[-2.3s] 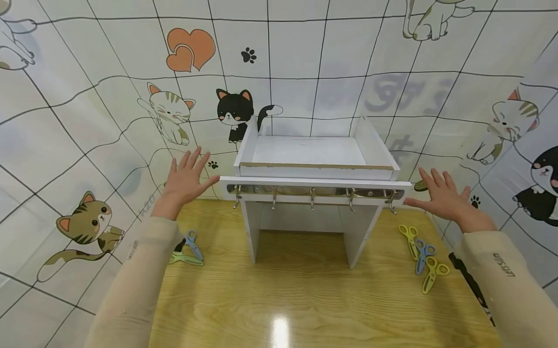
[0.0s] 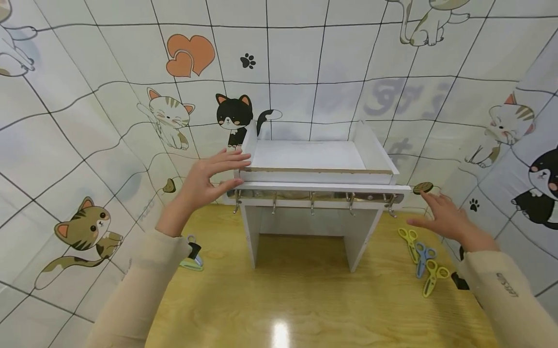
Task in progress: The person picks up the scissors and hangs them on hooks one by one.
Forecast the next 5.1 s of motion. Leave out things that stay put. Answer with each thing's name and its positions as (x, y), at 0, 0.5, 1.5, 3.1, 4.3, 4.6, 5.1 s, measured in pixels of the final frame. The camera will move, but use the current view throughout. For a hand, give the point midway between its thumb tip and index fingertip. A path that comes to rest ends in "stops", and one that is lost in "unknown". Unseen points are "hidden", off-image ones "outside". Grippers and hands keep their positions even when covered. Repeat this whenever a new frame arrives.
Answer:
right hand: (419, 205) (423, 212) (433, 233) (441, 279) (440, 287) (444, 287) (453, 291)

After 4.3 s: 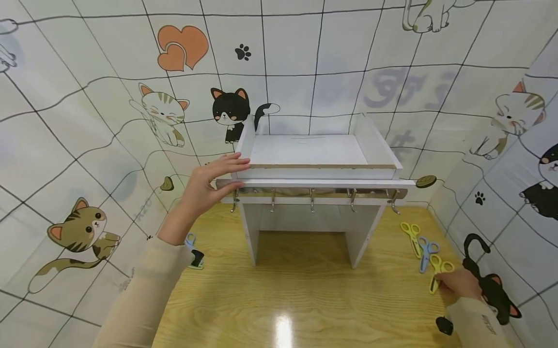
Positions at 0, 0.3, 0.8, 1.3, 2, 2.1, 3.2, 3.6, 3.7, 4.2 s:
yellow scissors: (438, 272) (439, 272) (443, 273) (443, 275) (446, 274) (447, 272) (443, 234) (437, 223) (437, 222) (436, 211)
right hand: (445, 283) (448, 284) (457, 287) (451, 287) (453, 285) (454, 282) (445, 241) (441, 232) (441, 231) (443, 221)

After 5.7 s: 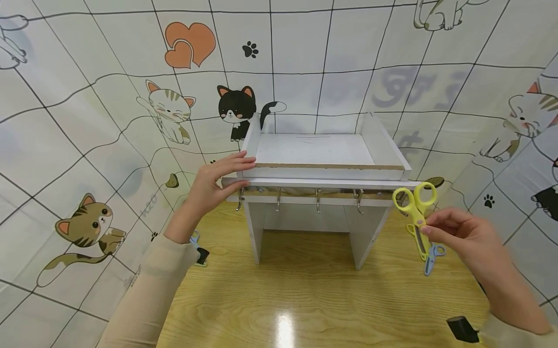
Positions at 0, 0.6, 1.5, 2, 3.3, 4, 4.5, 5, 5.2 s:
yellow scissors: (418, 215) (401, 220) (395, 227) (393, 228) (399, 228) (390, 222) stops
right hand: (427, 229) (412, 234) (406, 239) (404, 239) (408, 238) (414, 237) (426, 239) unknown

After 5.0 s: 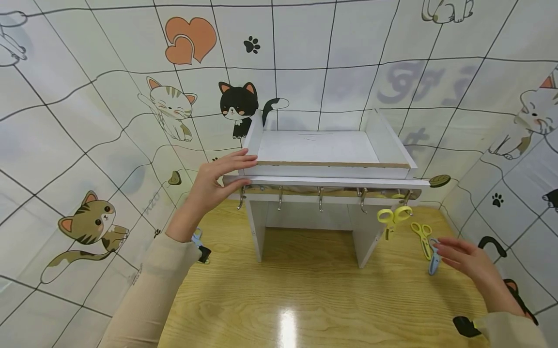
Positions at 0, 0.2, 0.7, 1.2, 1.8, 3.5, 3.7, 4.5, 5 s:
blue scissors: (435, 258) (435, 258) (435, 258) (435, 258) (440, 256) (455, 254) (460, 244) (466, 213) (470, 201)

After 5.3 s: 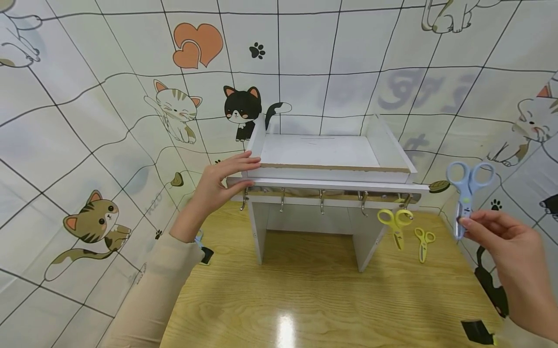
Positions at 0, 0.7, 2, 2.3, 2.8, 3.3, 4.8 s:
blue scissors: (467, 195) (439, 201) (378, 222) (373, 227) (370, 229) (363, 233) (355, 225)
right hand: (469, 218) (443, 226) (390, 247) (385, 250) (382, 250) (377, 253) (404, 251)

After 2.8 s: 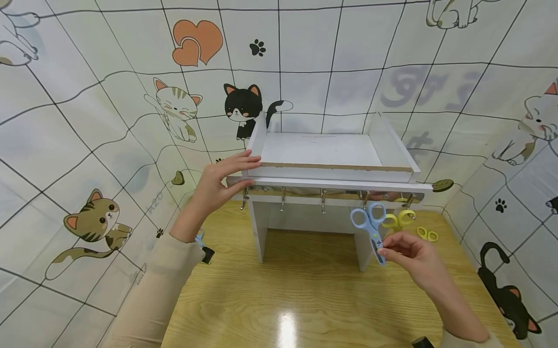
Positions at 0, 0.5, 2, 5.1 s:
blue scissors: (372, 229) (365, 233) (357, 224) (357, 224)
right hand: (384, 251) (379, 254) (406, 251) (436, 263)

